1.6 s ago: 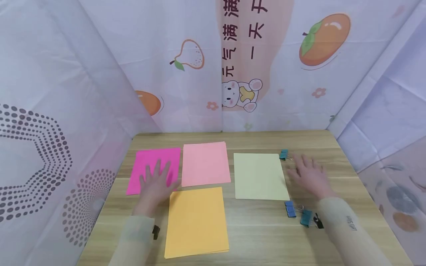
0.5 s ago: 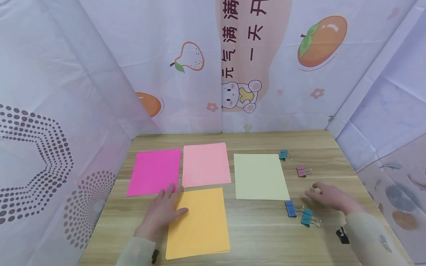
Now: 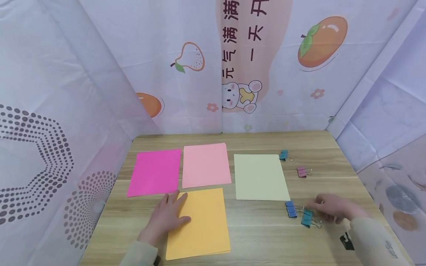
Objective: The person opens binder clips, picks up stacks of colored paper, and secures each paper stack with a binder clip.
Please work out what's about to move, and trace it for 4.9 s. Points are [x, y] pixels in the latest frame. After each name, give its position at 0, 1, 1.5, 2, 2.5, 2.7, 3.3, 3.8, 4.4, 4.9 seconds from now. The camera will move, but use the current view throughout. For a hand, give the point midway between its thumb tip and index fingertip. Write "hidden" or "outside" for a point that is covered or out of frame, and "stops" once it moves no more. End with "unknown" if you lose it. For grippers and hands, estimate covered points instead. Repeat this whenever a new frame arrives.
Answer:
large teal binder clip: [308, 218] [307, 219] [308, 220] [308, 218] [308, 208] [307, 207] [306, 207] [306, 206] stops
right hand: [311, 209] [312, 224] [311, 226] [316, 230] [313, 219] [314, 216] [316, 211] [314, 207] [314, 205] [313, 204]

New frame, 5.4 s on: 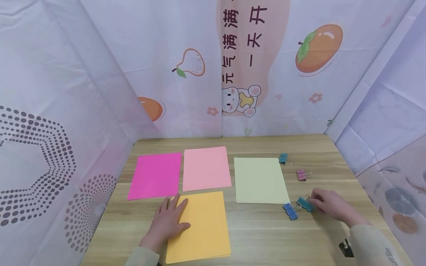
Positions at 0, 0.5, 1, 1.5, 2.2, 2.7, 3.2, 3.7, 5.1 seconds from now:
right hand: [313, 205] [311, 204] [312, 203] [314, 203] [316, 202] [317, 201] [321, 204] [318, 213] [315, 205]

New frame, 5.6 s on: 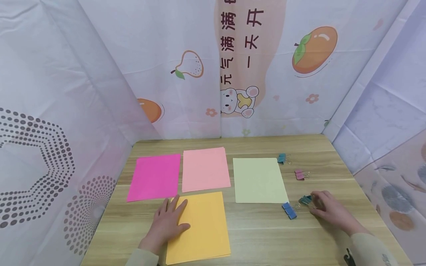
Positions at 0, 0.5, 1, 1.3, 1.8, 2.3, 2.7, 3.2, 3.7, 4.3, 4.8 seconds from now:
large teal binder clip: [306, 200] [305, 198] [304, 197] [301, 197] [293, 193] [285, 193] [280, 194] [273, 193] [266, 195] [263, 198] [262, 200]
left hand: [185, 216] [185, 216] [185, 215] [186, 215] [188, 210] [198, 209] [197, 209] [196, 210] [196, 211] [196, 215] [197, 211]
right hand: [311, 206] [311, 204] [309, 204] [303, 204] [295, 200] [289, 199] [284, 200] [276, 199] [270, 201] [267, 204] [265, 206]

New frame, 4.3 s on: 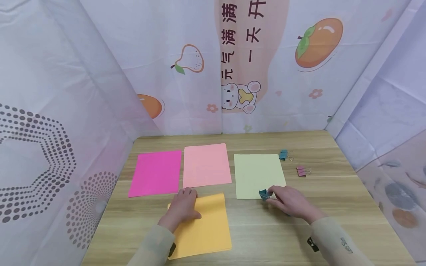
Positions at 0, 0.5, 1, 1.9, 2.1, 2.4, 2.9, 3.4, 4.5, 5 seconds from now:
orange paper stack: [200, 223] [201, 224] [201, 225] [200, 220] [202, 217] [206, 212] [209, 200] [209, 196] [212, 194] [213, 195]
large teal binder clip: [264, 194] [263, 196] [262, 197] [261, 199] [261, 199] [260, 199] [257, 198] [254, 196] [251, 188] [249, 186]
left hand: [197, 211] [197, 207] [188, 198] [184, 196] [184, 195] [184, 194] [184, 191] [183, 189] [187, 188] [188, 189]
right hand: [267, 201] [266, 203] [265, 204] [264, 206] [263, 206] [262, 206] [259, 204] [257, 202] [254, 194] [253, 192]

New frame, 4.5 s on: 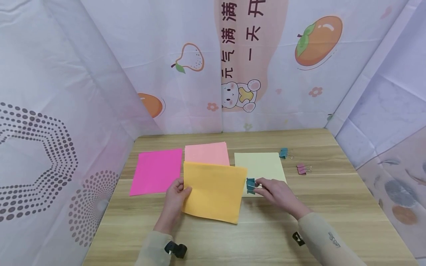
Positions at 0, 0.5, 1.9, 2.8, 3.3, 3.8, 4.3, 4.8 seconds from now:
orange paper stack: [213, 192] [214, 193] [218, 189] [218, 191] [217, 195] [215, 201] [209, 205] [207, 208]
large teal binder clip: [251, 185] [249, 184] [245, 182] [246, 182] [246, 183] [245, 186] [236, 189] [233, 192]
left hand: [188, 186] [189, 187] [193, 187] [193, 190] [193, 192] [190, 195] [185, 201] [183, 205]
right hand: [254, 191] [253, 190] [247, 186] [248, 188] [247, 186] [247, 184] [252, 183] [264, 180]

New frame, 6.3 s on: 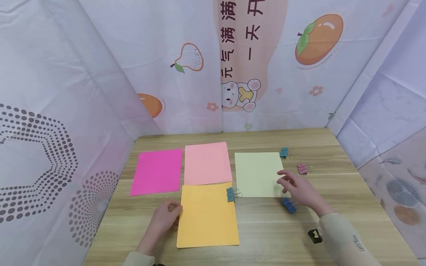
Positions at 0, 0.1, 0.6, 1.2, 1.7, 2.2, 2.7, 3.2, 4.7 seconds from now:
left hand: [179, 210] [178, 209] [187, 199] [201, 196] [207, 197] [206, 201] stops
right hand: [278, 179] [279, 179] [285, 179] [292, 188] [297, 195] [295, 201] [294, 206] [294, 206] [294, 202]

